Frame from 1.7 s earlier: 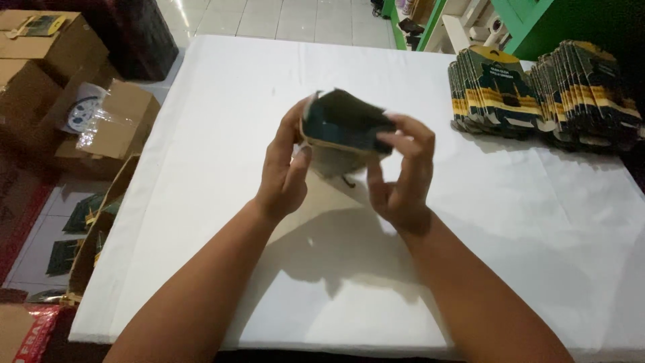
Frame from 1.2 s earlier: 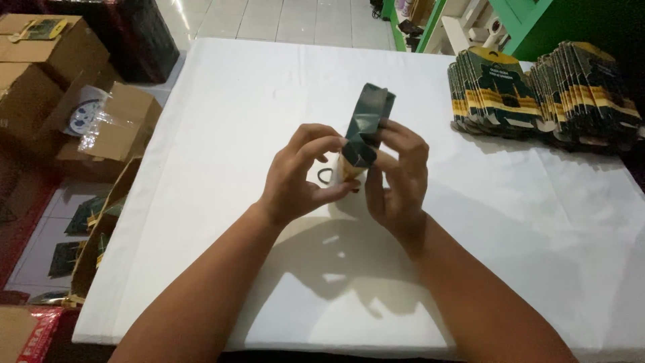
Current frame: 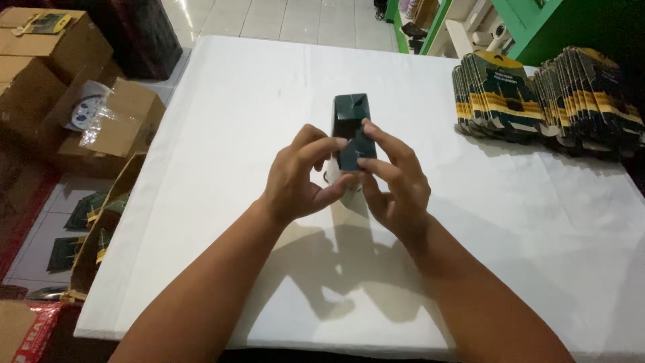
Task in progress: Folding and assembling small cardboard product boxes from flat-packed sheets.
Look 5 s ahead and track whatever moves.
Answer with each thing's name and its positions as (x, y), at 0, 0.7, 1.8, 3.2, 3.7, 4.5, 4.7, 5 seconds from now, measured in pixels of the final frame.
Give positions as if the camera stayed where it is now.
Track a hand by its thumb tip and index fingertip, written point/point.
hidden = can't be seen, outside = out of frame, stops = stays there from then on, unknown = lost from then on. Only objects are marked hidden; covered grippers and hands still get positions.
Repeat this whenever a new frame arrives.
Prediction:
green and yellow cardboard box: (352, 139) (351, 129) (363, 154) (349, 153) (336, 141) (349, 126) (342, 133) (351, 143)
left hand: (352, 176)/(343, 140) (346, 157)/(336, 125) (347, 180)/(328, 154) (348, 169)/(352, 154) (342, 152)/(339, 146) (330, 138)/(322, 113) (317, 135)/(293, 91) (345, 197)/(321, 99)
right hand: (359, 167)/(359, 165) (350, 206)/(344, 160) (357, 154)/(363, 158) (360, 155)/(363, 147) (349, 168)/(357, 136) (377, 141)/(384, 121) (357, 160)/(406, 108) (339, 199)/(363, 149)

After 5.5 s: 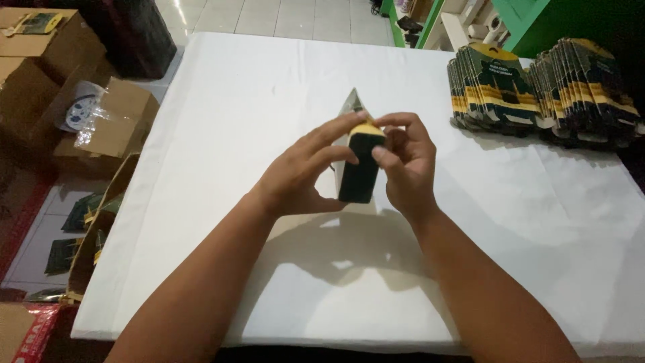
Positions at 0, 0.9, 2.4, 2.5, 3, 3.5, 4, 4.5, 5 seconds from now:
green and yellow cardboard box: (358, 153) (353, 146) (354, 155) (353, 150) (352, 98) (342, 136) (331, 131) (344, 148) (342, 144)
left hand: (355, 202)/(362, 160) (359, 186)/(344, 140) (358, 184)/(339, 138) (345, 165)/(343, 125) (329, 132)/(309, 111) (352, 182)/(318, 94) (342, 163)/(309, 96) (345, 182)/(337, 113) (330, 167)/(326, 100)
right hand: (375, 154)/(377, 124) (358, 157)/(371, 107) (362, 172)/(384, 139) (360, 168)/(390, 129) (377, 133)/(407, 102) (364, 143)/(374, 112) (383, 127)/(377, 132) (366, 173)/(344, 157) (363, 155)/(370, 133)

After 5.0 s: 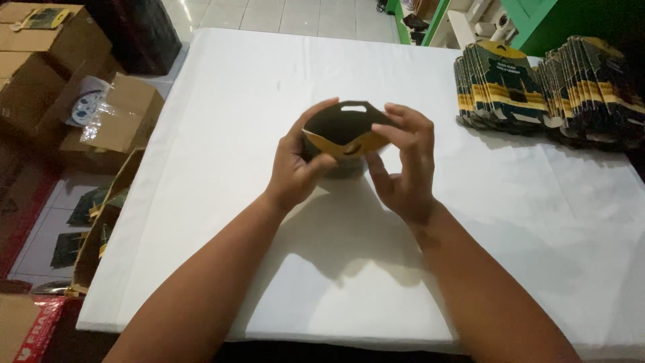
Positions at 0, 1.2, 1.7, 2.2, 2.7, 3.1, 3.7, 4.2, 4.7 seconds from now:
green and yellow cardboard box: (347, 139) (342, 144) (340, 151) (342, 150) (347, 157) (351, 152) (297, 145) (36, 160) hidden
left hand: (335, 162)/(331, 95) (316, 137)/(331, 121) (320, 134)/(324, 132) (331, 148)/(316, 143) (340, 156)/(342, 157) (336, 152)/(336, 153) (290, 177)/(269, 141) (21, 174)/(3, 168) (130, 127)/(123, 120)
right hand: (368, 151)/(375, 128) (359, 152)/(376, 129) (358, 153)/(376, 132) (360, 154)/(378, 141) (341, 165)/(347, 134) (383, 155)/(383, 133) (327, 185)/(324, 170) (339, 175)/(334, 164) (332, 180)/(329, 166)

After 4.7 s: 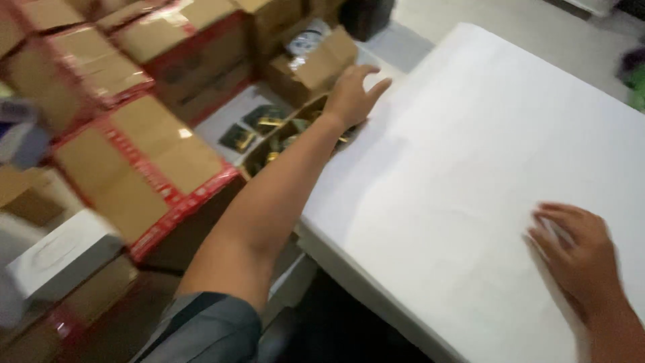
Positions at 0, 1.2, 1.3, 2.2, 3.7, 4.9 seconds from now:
left hand: (388, 80)/(379, 71) (627, 221)/(616, 219) (631, 211)/(619, 211) (609, 179)/(618, 168) (639, 214)/(616, 170) (635, 247)/outside
right hand: (531, 230)/(536, 215) outside outside outside outside outside

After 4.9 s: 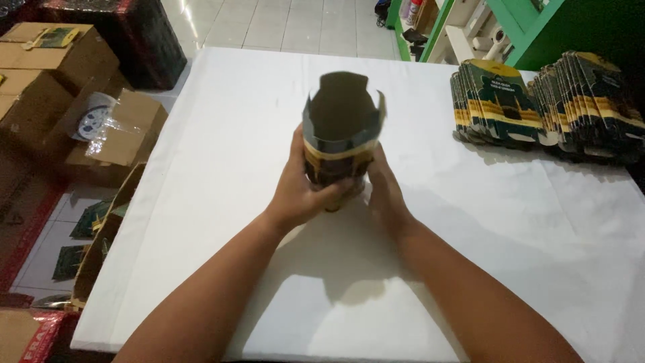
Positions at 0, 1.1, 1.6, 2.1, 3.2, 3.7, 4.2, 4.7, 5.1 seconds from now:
green and yellow cardboard box: (341, 141) (351, 160) (345, 158) (345, 144) (357, 150) (353, 147) (368, 141) (359, 151) (354, 147)
left hand: (354, 184)/(318, 111) (339, 171)/(342, 153) (322, 158)/(330, 148) (332, 160)/(350, 150) (350, 192)/(346, 177) (339, 190)/(324, 142) (348, 177)/(344, 140) (356, 201)/(347, 152) (342, 181)/(337, 162)
right hand: (366, 152)/(361, 119) (355, 176)/(361, 147) (377, 168)/(368, 150) (338, 188)/(350, 166) (355, 184)/(362, 172) (335, 202)/(366, 174) (384, 152)/(392, 140) (344, 203)/(350, 180) (352, 183)/(367, 184)

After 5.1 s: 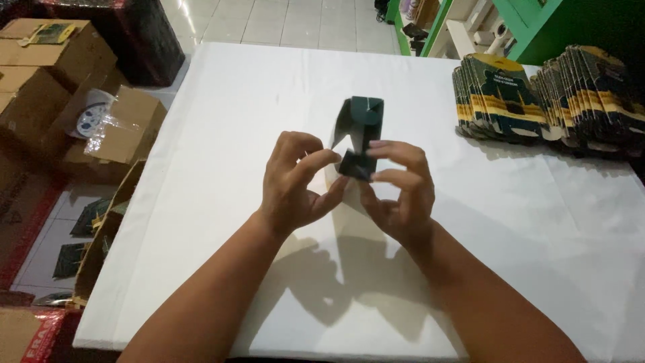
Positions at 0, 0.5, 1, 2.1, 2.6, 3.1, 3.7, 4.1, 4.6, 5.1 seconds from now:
green and yellow cardboard box: (358, 141) (356, 135) (361, 139) (367, 154) (366, 154) (356, 150) (348, 151) (346, 154) (355, 133) (341, 144)
left hand: (345, 175)/(341, 156) (351, 172)/(346, 163) (345, 167)/(329, 141) (347, 176)/(332, 166) (345, 171)/(330, 166) (339, 165)/(348, 139) (353, 168)/(353, 156) (354, 169)/(348, 162) (340, 152)/(331, 127) (325, 156)/(310, 122)
right hand: (356, 177)/(371, 178) (354, 170)/(360, 169) (347, 225)/(343, 179) (364, 154)/(369, 165) (359, 163)/(372, 173) (376, 161)/(371, 141) (364, 159)/(365, 152) (356, 165)/(361, 154) (382, 146)/(389, 125) (339, 187)/(361, 148)

